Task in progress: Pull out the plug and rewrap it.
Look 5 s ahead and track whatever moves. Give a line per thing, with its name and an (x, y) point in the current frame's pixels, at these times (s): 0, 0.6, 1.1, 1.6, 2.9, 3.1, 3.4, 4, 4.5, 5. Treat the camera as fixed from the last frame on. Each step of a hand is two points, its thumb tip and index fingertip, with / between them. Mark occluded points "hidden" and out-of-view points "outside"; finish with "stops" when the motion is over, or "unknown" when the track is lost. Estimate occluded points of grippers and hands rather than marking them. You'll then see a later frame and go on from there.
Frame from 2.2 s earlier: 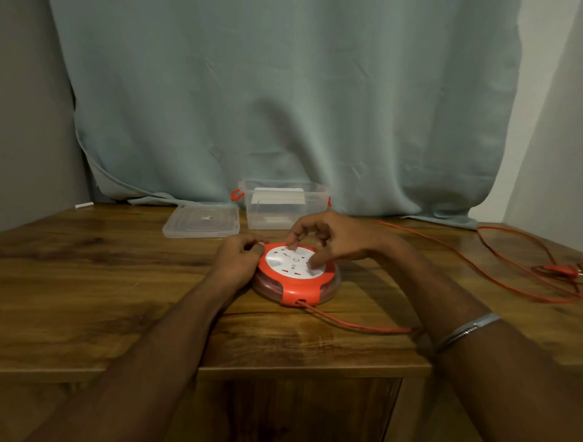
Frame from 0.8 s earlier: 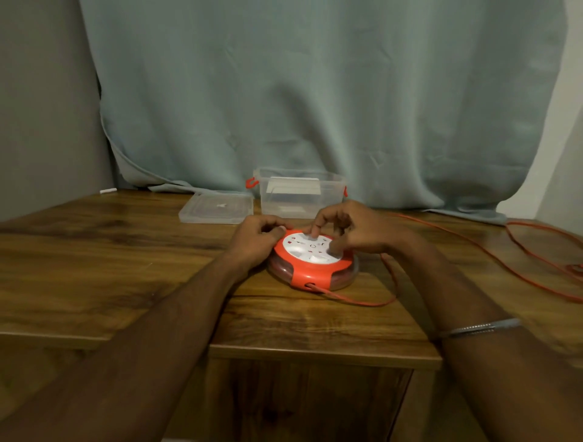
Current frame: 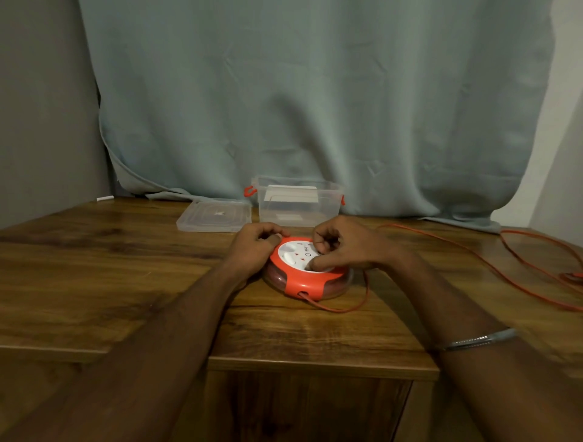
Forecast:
orange and white extension cord reel: (308, 266) (307, 263) (305, 269) (304, 265) (300, 267) (300, 266) (286, 256) (303, 271) (299, 266) (300, 263)
left hand: (278, 233)/(288, 232) (275, 229)/(285, 225) (279, 234)/(287, 227) (273, 235)/(284, 231) (269, 238)/(285, 233) (267, 240)/(284, 235) (246, 234)/(264, 231) (275, 240)/(290, 237) (267, 234)/(276, 227) (265, 230)/(278, 229)
right hand: (310, 266)/(326, 256) (329, 260)/(298, 238) (320, 273)/(315, 236) (295, 259)/(326, 257) (286, 260)/(319, 260) (294, 248)/(312, 248) (330, 252)/(330, 258) (325, 265)/(296, 232) (309, 269)/(310, 233) (311, 269)/(317, 233)

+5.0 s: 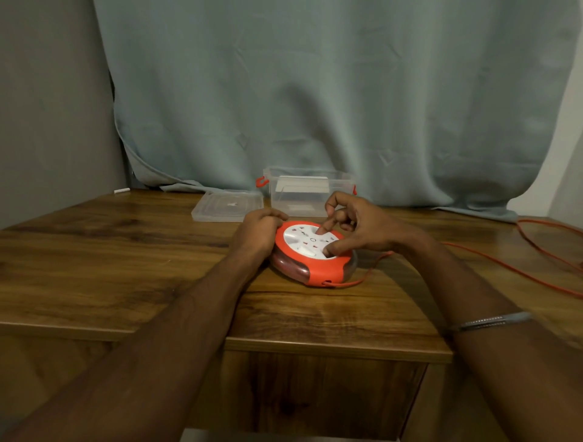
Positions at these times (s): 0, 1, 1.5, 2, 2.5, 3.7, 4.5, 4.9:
left hand: (278, 219)/(292, 218) (282, 224)/(283, 237) (278, 222)/(280, 230) (278, 219)/(276, 220) (279, 219)/(277, 220) (282, 219)/(282, 220) stops
right hand: (325, 257)/(330, 221) (300, 240)/(324, 242) (331, 245)/(320, 223) (304, 241)/(324, 234) (321, 235)/(311, 223) (303, 238)/(323, 238) (320, 247)/(331, 235) (307, 239)/(325, 239)

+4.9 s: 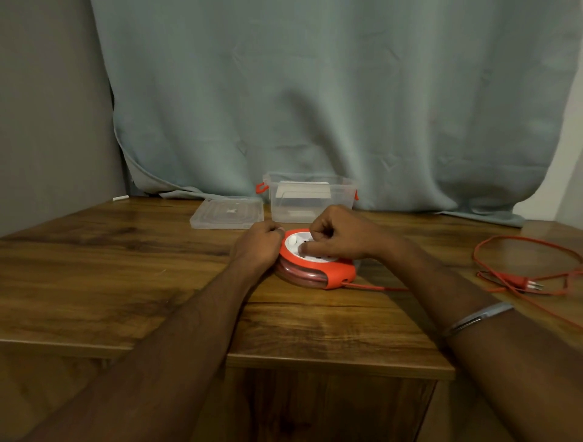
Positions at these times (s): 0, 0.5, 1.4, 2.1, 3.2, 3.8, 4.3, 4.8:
right hand: (308, 246)/(326, 246) (332, 257)/(317, 231) (306, 253)/(336, 251) (336, 260)/(325, 230) (324, 247)/(317, 239) (322, 261)/(322, 234) (302, 247)/(327, 250) (337, 257)/(314, 229)

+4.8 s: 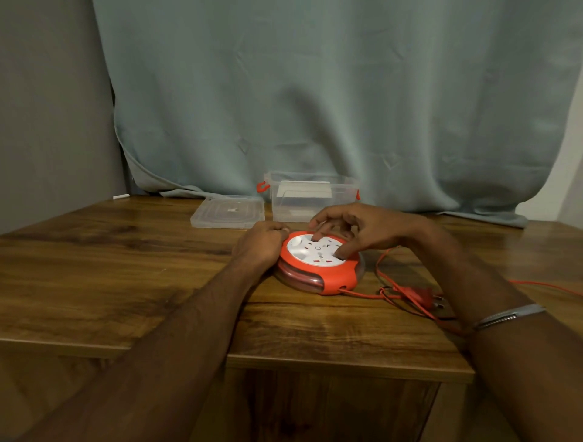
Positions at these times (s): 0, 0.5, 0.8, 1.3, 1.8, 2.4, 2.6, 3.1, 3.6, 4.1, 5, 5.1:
right hand: (338, 257)/(315, 228) (322, 261)/(331, 244) (304, 252)/(336, 249) (341, 254)/(313, 227) (322, 259)/(327, 247) (320, 246)/(316, 239) (339, 255)/(310, 225) (330, 262)/(317, 227) (306, 253)/(338, 248) (338, 253)/(313, 231) (323, 262)/(344, 245) (316, 261)/(343, 248)

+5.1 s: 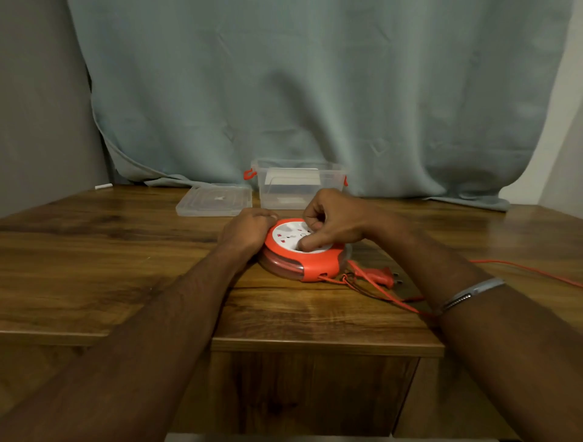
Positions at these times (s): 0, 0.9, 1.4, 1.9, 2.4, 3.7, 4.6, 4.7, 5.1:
right hand: (302, 246)/(328, 232) (330, 246)/(300, 222) (318, 248)/(305, 218) (292, 241)/(324, 234) (322, 236)/(302, 224) (303, 232)/(301, 226) (295, 240)/(324, 235) (290, 236)/(321, 238) (328, 237)/(302, 221)

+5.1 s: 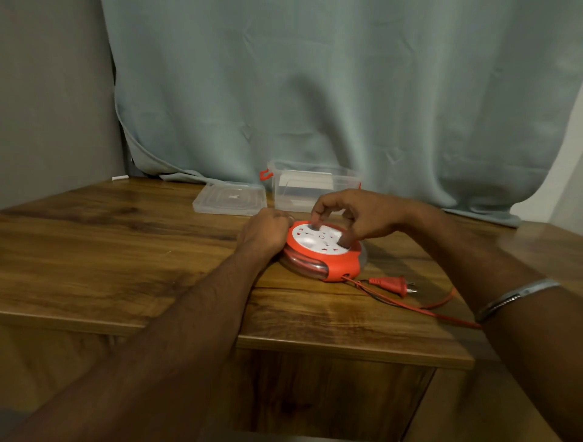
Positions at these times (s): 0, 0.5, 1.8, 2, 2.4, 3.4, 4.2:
right hand: (345, 243)/(319, 225) (328, 249)/(330, 231) (336, 247)/(326, 219) (325, 246)/(331, 226) (304, 236)/(331, 241) (323, 246)/(333, 232) (341, 243)/(319, 224)

